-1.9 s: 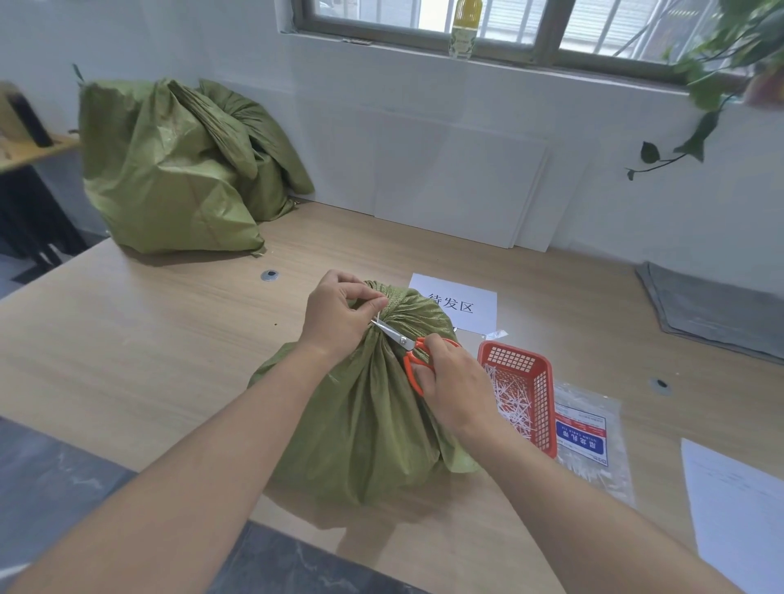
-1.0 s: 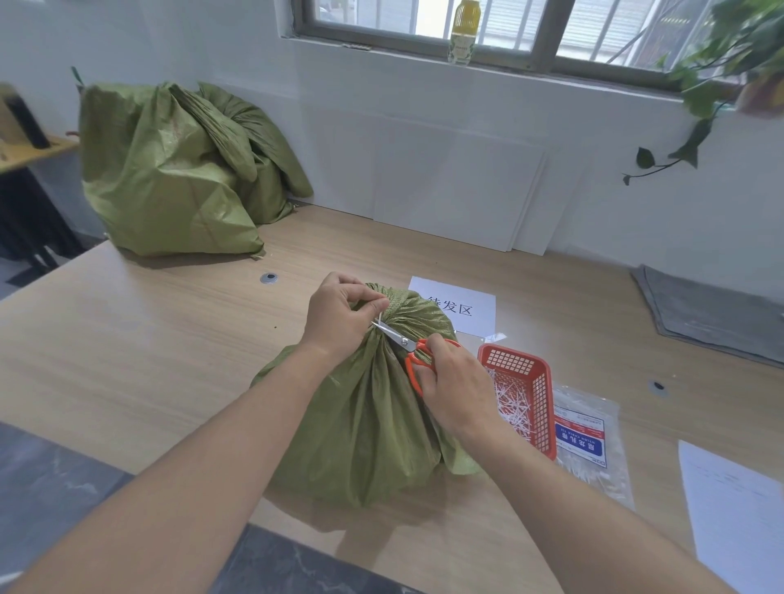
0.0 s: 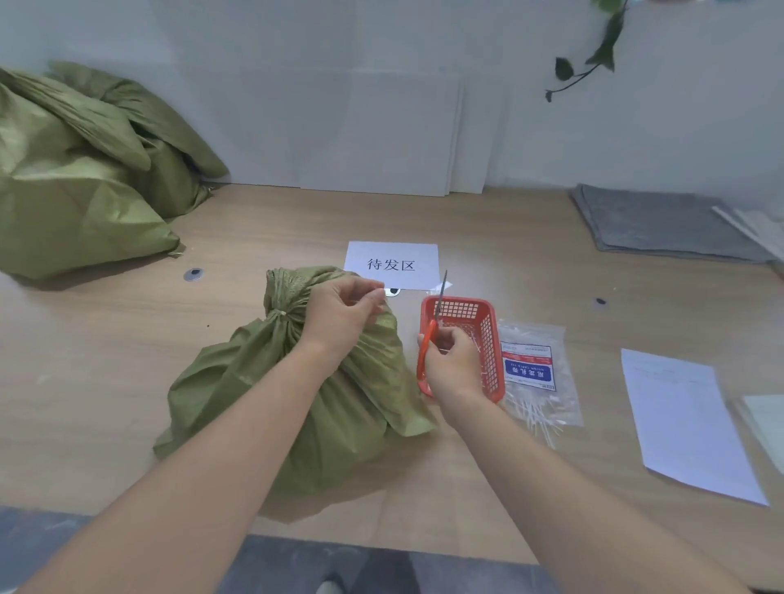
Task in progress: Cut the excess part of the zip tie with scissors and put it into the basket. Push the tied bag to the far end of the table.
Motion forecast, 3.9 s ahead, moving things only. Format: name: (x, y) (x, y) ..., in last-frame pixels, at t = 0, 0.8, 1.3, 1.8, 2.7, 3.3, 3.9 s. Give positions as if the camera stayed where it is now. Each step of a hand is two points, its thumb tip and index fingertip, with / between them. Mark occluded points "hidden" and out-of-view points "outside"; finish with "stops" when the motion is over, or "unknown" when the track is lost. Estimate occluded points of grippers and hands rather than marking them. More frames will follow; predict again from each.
orange-handled scissors: (435, 321) (505, 406) (490, 442) (487, 465) stops
white zip tie tail: (388, 293) (476, 334) (465, 346) (466, 354) (480, 348) hidden hidden
left hand: (380, 295)/(381, 292) (475, 333)/(475, 329) (459, 348)/(460, 343) (464, 350)/(466, 350) (480, 340)/(484, 349) (405, 299)/(409, 310) (245, 288)/(270, 300)
right hand: (425, 332)/(426, 333) (504, 410)/(508, 410) (494, 448)/(503, 449) (494, 475)/(502, 471) (546, 399)/(518, 404) (511, 317)/(464, 330) (364, 294)/(341, 298)

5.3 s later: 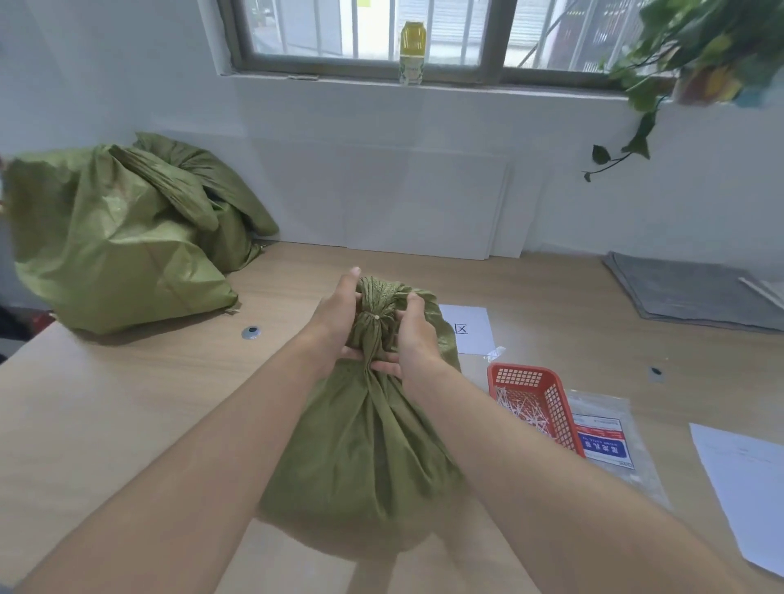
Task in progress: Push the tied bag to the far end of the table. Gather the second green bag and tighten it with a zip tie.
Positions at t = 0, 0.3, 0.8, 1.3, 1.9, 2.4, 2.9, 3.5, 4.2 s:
green woven bag: (371, 410) (382, 355) (424, 285) (493, 263) (517, 263) stops
left hand: (357, 271)/(378, 300) (370, 210)/(386, 239) (443, 140)/(459, 158) (516, 153)/(530, 160) (491, 161)/(490, 172) (415, 79)/(416, 96) (213, 15)/(238, 51) (9, 79)/(64, 108) outside
right hand: (410, 294)/(388, 315) (416, 238)/(394, 256) (472, 154)/(455, 163) (536, 159)/(517, 163) (527, 163)/(513, 166) (473, 79)/(455, 92) (304, 18)/(286, 43) (139, 89)/(129, 114) outside

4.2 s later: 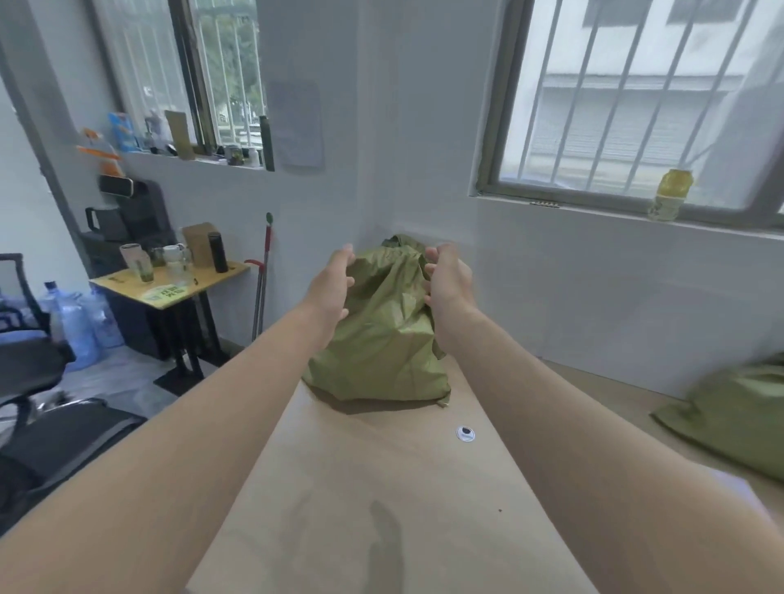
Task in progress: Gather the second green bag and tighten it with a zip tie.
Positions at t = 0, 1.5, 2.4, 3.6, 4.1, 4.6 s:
green woven bag: (377, 331) (370, 324) (373, 344) (572, 488) (652, 521) (699, 470)
left hand: (346, 249)/(361, 258) (347, 242)/(350, 259) (356, 239)/(364, 235) (594, 340)/(606, 334) (734, 355)/(647, 343) (652, 324)/(663, 249)
right hand: (439, 255)/(418, 266) (391, 243)/(410, 259) (415, 248)/(406, 243) (745, 389)/(738, 405) outside outside

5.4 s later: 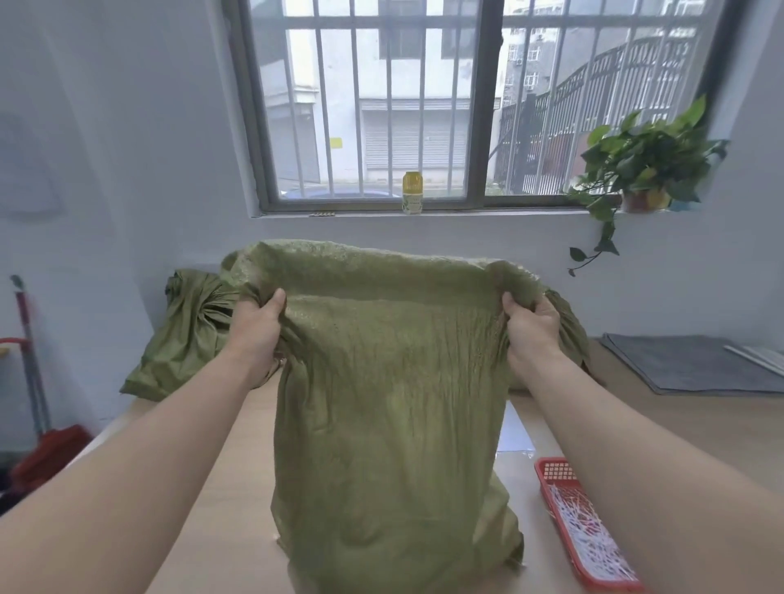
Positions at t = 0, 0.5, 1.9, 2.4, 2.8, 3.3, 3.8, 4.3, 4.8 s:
green woven bag: (392, 423) (394, 434) (387, 451) (388, 454) (391, 463) (391, 464) (393, 460) stops
left hand: (283, 290)/(289, 284) (316, 335)/(311, 327) (350, 355)/(335, 345) (337, 345)/(333, 335) (336, 346)/(335, 338) (374, 357)/(360, 349) (364, 353)/(348, 352) (366, 378)/(366, 362) (389, 347)/(384, 355)
right hand: (499, 298)/(498, 287) (479, 286)/(496, 283) (466, 305)/(473, 317) (443, 340)/(466, 335) (451, 338)/(457, 345) (454, 331)/(455, 344) (426, 353)/(439, 339) (433, 352)/(435, 335) (421, 348)/(424, 341)

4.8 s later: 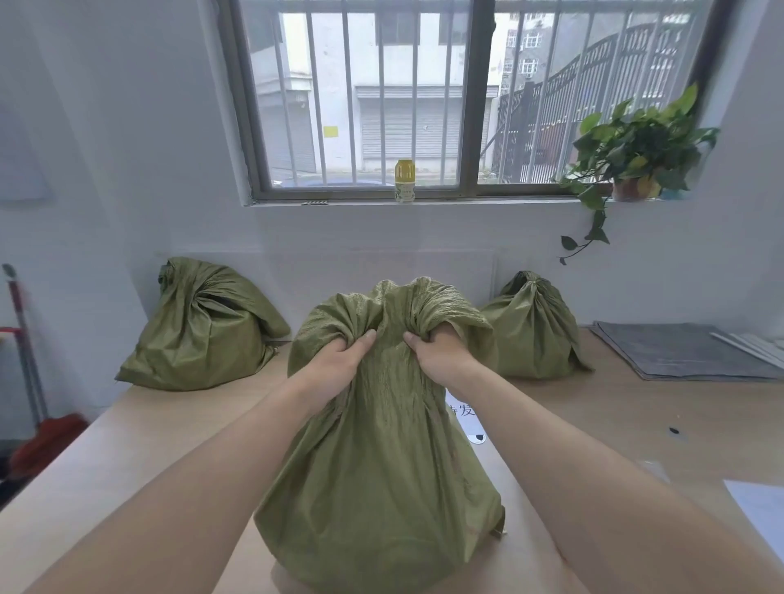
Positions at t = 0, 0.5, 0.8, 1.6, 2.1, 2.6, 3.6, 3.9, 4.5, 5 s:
green woven bag: (382, 441) (386, 439) (388, 434) (382, 425) (374, 428) (373, 419) (392, 409) (390, 436) (403, 447) (415, 452)
left hand: (374, 329)/(370, 337) (373, 317)/(374, 335) (385, 307)/(391, 328) (372, 293)/(401, 325) (363, 281)/(369, 294) (374, 342)/(376, 338) (408, 362)/(399, 352) (414, 394)/(403, 385) (400, 414)/(406, 408) (429, 411)/(419, 412)
right hand: (405, 331)/(409, 324) (390, 339)/(389, 333) (395, 340)/(395, 337) (366, 356)/(356, 343) (348, 338)/(353, 348) (368, 313)/(352, 328) (354, 301)/(364, 314) (364, 319)/(367, 324) (422, 333)/(422, 338) (506, 388)/(497, 396)

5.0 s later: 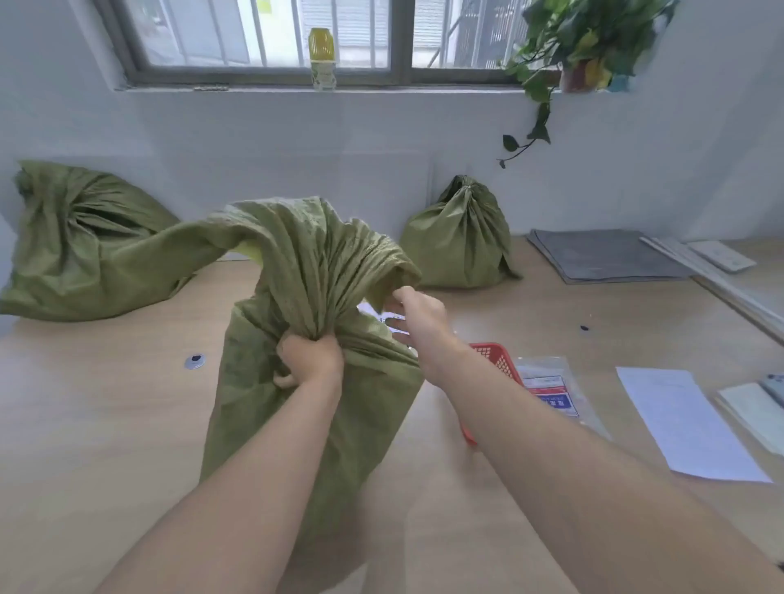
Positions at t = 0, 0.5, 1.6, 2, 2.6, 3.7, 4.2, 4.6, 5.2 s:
green woven bag: (306, 367) (341, 386) (459, 424) (446, 422) (448, 424) (430, 416) (392, 399) (354, 403) (343, 384)
white zip tie: hidden hidden hidden hidden (576, 455) (576, 443) (525, 403) (409, 342) hidden
left hand: (321, 326)/(313, 327) (392, 352)/(388, 342) (541, 432)/(500, 401) (515, 437)/(497, 406) (509, 437)/(495, 406) (487, 407)/(479, 390) (402, 366)/(405, 362) (361, 337)/(346, 335) (354, 315)/(332, 302)
right hand: (395, 296)/(386, 305) (485, 401)/(467, 395) (577, 472)/(568, 465) (571, 482)/(569, 479) (557, 473)/(565, 466) (581, 453)/(576, 451) (533, 412)/(532, 413) (423, 359)/(422, 361) (367, 327)/(368, 329)

